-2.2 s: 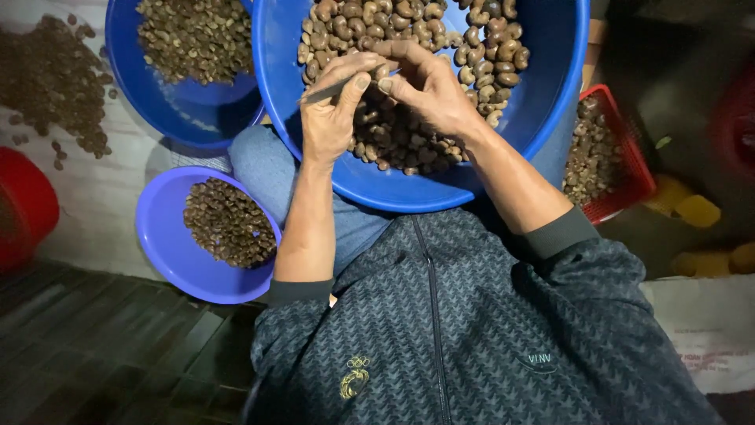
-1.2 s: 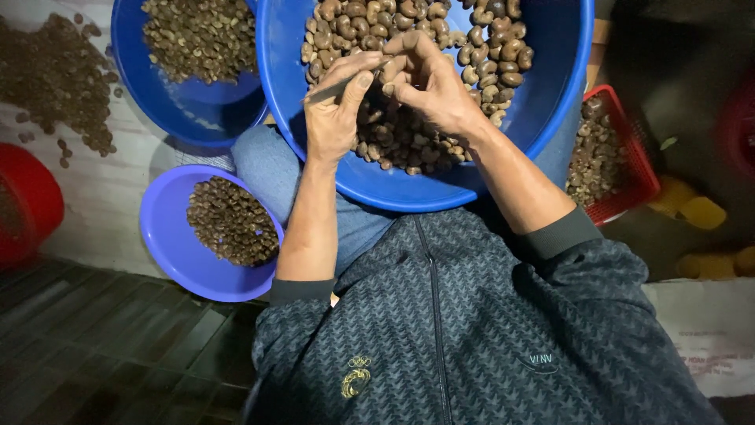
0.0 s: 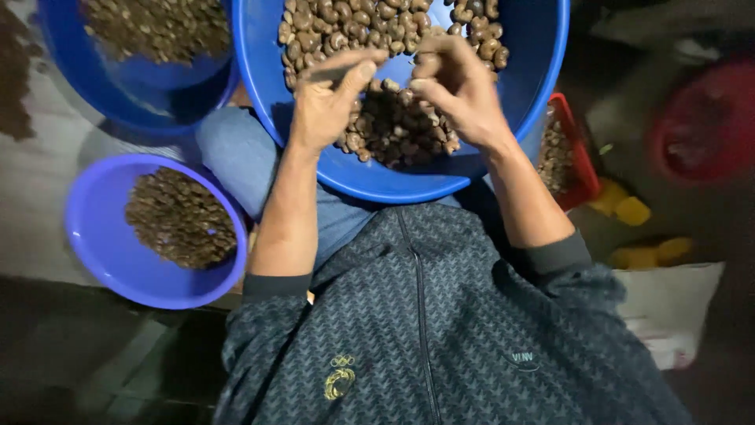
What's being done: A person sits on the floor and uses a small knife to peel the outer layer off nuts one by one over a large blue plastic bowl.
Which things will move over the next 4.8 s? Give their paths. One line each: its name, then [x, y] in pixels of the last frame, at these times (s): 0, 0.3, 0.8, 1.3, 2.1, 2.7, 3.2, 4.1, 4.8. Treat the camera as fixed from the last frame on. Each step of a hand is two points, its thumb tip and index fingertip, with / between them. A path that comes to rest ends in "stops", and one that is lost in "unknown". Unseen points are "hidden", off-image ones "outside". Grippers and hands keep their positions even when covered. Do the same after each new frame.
small dark peeling knife: [335, 74] [305, 65] [308, 64] [308, 66] [313, 65] [315, 65] [321, 69] [320, 72] [330, 74]
brown cashew nut: [425, 68] [590, 104] hidden hidden hidden hidden hidden hidden hidden
brown cashew nut: hidden hidden hidden hidden hidden [375, 37] [377, 44] [376, 52] [379, 56]
left hand: [372, 71]/[378, 55] [334, 54]/[342, 42] [339, 57]/[339, 37] [338, 56]/[350, 62] [342, 57]/[342, 40] [349, 55]/[357, 41] [352, 59]/[360, 47] [357, 63]/[364, 48] [365, 71]/[371, 54]
right hand: [416, 89]/[420, 53] [575, 107]/[604, 84] [563, 160]/[582, 145] [456, 84]/[446, 55] [380, 88]/[381, 60] [385, 41]/[370, 16] [370, 60]/[369, 30] [367, 68]/[374, 35] [364, 76]/[368, 38]

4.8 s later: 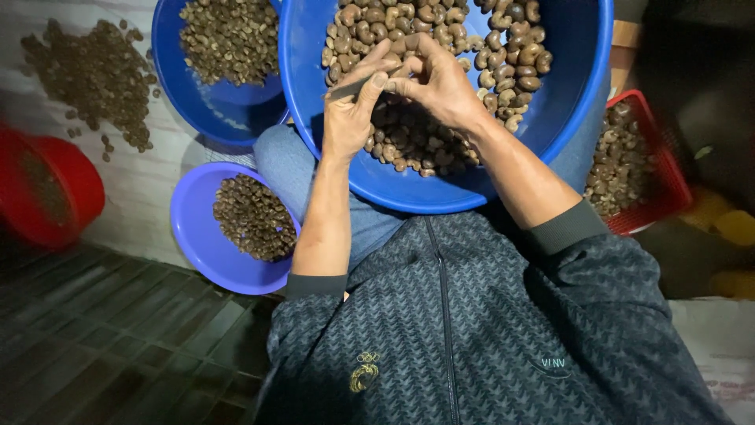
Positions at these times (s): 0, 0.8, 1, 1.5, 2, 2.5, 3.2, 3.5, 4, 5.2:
small dark peeling knife: [355, 87] [356, 88] [351, 85] [349, 86] [349, 86] [348, 84] [345, 82] [344, 85] [340, 82] [338, 78]
left hand: [387, 82]/[393, 66] [387, 82]/[391, 67] [381, 73]/[386, 58] [380, 74]/[384, 59] [381, 73]/[382, 55] [379, 73]/[383, 61] [375, 69]/[381, 55] [375, 74]/[381, 60] [369, 70]/[377, 54] [362, 68]/[371, 54]
right hand: [389, 87]/[393, 51] [388, 80]/[399, 43] [388, 88]/[398, 49] [389, 85]/[401, 49] [385, 89]/[398, 49] [387, 90]/[399, 44] [385, 89]/[391, 50] [390, 83]/[390, 56] [393, 76]/[384, 53] [401, 69]/[386, 60]

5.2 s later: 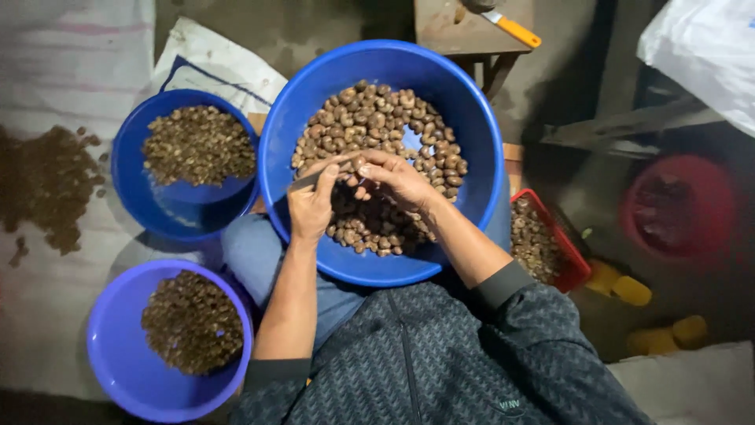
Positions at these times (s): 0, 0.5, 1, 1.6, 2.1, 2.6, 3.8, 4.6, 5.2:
small dark peeling knife: [315, 178] [286, 168] [279, 183] [283, 198] [298, 195] [304, 195] hidden [303, 199] [303, 197]
brown cashew nut: [359, 165] [570, 172] hidden hidden hidden hidden hidden hidden hidden
left hand: [335, 170]/[341, 160] [302, 159]/[310, 153] [292, 173]/[297, 166] [303, 187]/[304, 180] [313, 188]/[315, 186] [320, 186]/[326, 180] unknown
right hand: [364, 170]/[352, 164] [568, 173]/[569, 158] [524, 233]/[522, 228] [506, 272]/[505, 266] [628, 242]/[648, 230] outside [678, 237]/[710, 209] [567, 385]/[555, 365] [517, 358]/[510, 359]

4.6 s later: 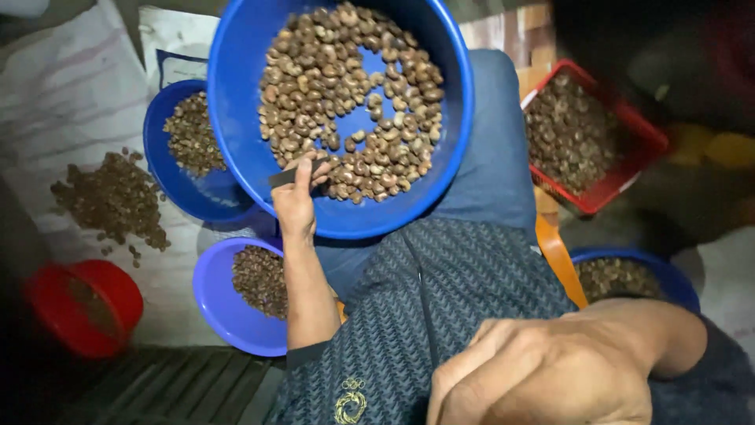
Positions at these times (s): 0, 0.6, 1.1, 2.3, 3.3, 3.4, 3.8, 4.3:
white paper tissue: hidden hidden hidden hidden [490, 113] [485, 108] [486, 162] hidden
right hand: [531, 394]/[517, 371] [467, 370]/[465, 367] [463, 323]/[474, 334] [495, 242]/[486, 257] [505, 127]/[487, 93] [503, 124]/[486, 96] [478, 161]/[466, 168] [406, 376]/[405, 395]

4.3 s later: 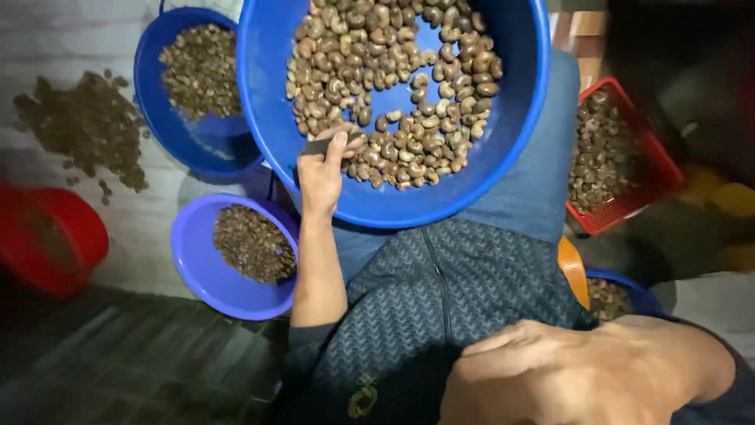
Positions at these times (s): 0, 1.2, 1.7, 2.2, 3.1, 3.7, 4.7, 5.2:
small dark peeling knife: [326, 144] [328, 133] [350, 101] [306, 131] [316, 133] [309, 137] [329, 112] [326, 114]
left hand: [343, 138]/[350, 129] [343, 123]/[349, 115] [366, 97]/[373, 82] [322, 120]/[330, 104] [332, 129]/[333, 119] [322, 125]/[327, 111] [350, 102]/[357, 84] [349, 103]/[355, 85]

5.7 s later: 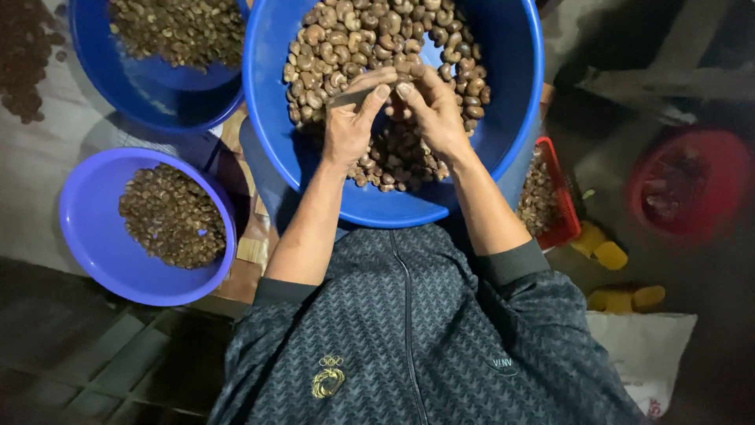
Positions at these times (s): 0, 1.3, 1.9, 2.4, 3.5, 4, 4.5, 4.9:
brown cashew nut: [402, 78] [411, 79] [558, 189] hidden hidden hidden hidden hidden
right hand: [403, 89]/[398, 68] [414, 89]/[408, 66] [552, 187]/[560, 179] [488, 172]/[503, 170] [462, 108]/[465, 98] [411, 69]/[405, 58] [402, 82]/[401, 73] [401, 85]/[405, 73]

